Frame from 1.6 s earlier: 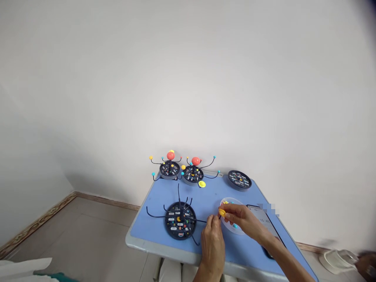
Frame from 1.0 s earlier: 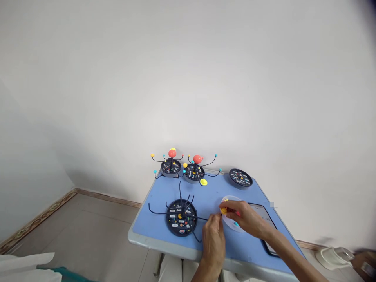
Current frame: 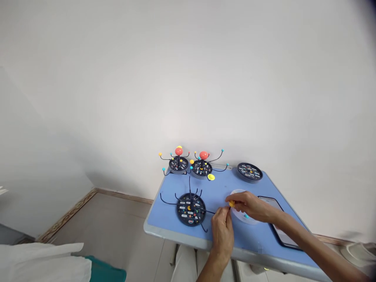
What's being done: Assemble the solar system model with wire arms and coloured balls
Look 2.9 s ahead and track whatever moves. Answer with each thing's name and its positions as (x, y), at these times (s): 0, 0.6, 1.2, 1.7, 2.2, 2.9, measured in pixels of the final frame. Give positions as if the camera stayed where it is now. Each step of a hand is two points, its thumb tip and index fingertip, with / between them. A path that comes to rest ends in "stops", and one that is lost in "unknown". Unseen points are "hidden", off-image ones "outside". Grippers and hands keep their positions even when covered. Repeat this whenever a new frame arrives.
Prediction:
left hand: (227, 209)/(235, 211) (226, 208)/(233, 208) (226, 209)/(234, 212) (226, 207)/(233, 214) (226, 206)/(230, 214) (227, 208)/(229, 217)
right hand: (237, 205)/(225, 206) (233, 204)/(224, 204) (233, 205)/(226, 210) (230, 206)/(227, 212) (231, 207)/(224, 211) (234, 211)/(220, 201)

